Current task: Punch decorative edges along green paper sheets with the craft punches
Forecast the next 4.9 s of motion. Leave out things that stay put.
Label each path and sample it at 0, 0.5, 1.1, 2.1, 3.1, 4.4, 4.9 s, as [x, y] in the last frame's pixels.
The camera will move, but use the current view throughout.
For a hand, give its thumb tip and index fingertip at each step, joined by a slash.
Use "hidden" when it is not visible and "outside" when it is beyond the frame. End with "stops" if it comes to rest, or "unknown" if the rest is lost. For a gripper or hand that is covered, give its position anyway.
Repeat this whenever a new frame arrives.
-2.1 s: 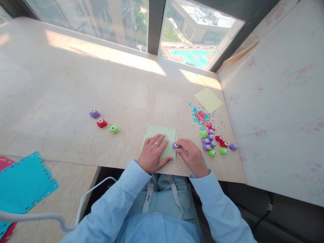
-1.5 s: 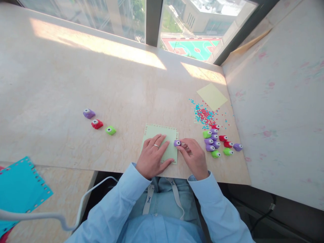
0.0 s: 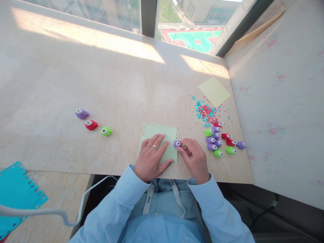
purple craft punch: [177, 144] [177, 144] [177, 144] [179, 142] [198, 136] [132, 144] [138, 147]
left hand: [173, 160]/[169, 143] [173, 160]/[170, 143] [173, 160]/[170, 143] [172, 160]/[170, 143] [173, 159]/[170, 143] [132, 149]/[133, 141] [138, 151]/[142, 145]
right hand: [181, 147]/[178, 142] [183, 143]/[186, 141] [178, 142]/[180, 140] [177, 143]/[176, 138] [199, 134]/[199, 130] [185, 146]/[185, 138] [184, 151]/[184, 141]

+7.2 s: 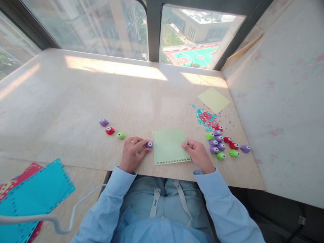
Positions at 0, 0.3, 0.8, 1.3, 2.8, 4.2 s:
left hand: [150, 147]/[149, 141] [150, 147]/[150, 141] [150, 147]/[150, 141] [150, 147]/[150, 141] [149, 147]/[149, 141] [154, 139]/[142, 146]
right hand: [181, 144]/[180, 147] [181, 144]/[180, 148] [183, 145]/[181, 148] [177, 145]/[176, 150] [173, 153]/[171, 146] [175, 153]/[171, 150]

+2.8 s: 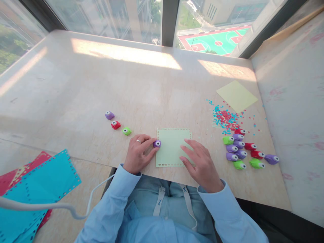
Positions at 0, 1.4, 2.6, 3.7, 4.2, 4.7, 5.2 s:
purple craft punch: [157, 144] [159, 144] [158, 143] [136, 135] stops
purple craft punch: [232, 157] [232, 157] [232, 157] [232, 157] [232, 158] [227, 157] [207, 151]
left hand: [157, 147]/[157, 140] [162, 139]/[149, 145] [160, 138]/[155, 141] [188, 162]/[189, 154] [190, 163]/[189, 154] stops
right hand: [184, 156]/[181, 147] [185, 156]/[181, 152] [188, 155]/[183, 153] [231, 169]/[229, 162] [241, 159]/[242, 152] [233, 157]/[228, 153] [208, 154]/[204, 150]

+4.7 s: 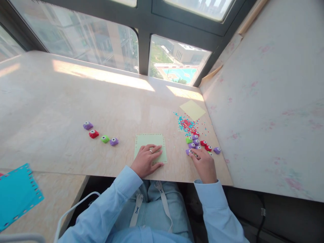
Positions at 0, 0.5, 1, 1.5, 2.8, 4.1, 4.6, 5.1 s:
purple craft punch: [189, 153] [174, 150] [173, 149] [174, 148] hidden [174, 147] stops
right hand: [192, 151]/[190, 150] [175, 151]/[172, 148] [178, 151]/[172, 148] [176, 149]/[174, 147] [167, 143]/[163, 144] [171, 143]/[166, 139] [173, 153]/[169, 154] [174, 137]/[173, 137]

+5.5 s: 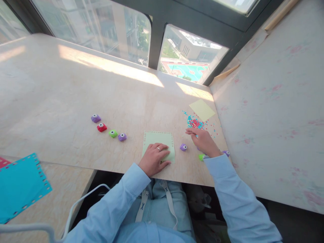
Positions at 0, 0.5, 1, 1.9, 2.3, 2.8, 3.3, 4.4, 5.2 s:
right hand: [192, 135]/[184, 131] [191, 136]/[185, 128] [191, 133]/[188, 124] [180, 127]/[172, 121] [190, 131]/[184, 127] [187, 122]/[187, 116] [188, 121]/[188, 116] [179, 149]/[174, 146] [179, 149]/[174, 146]

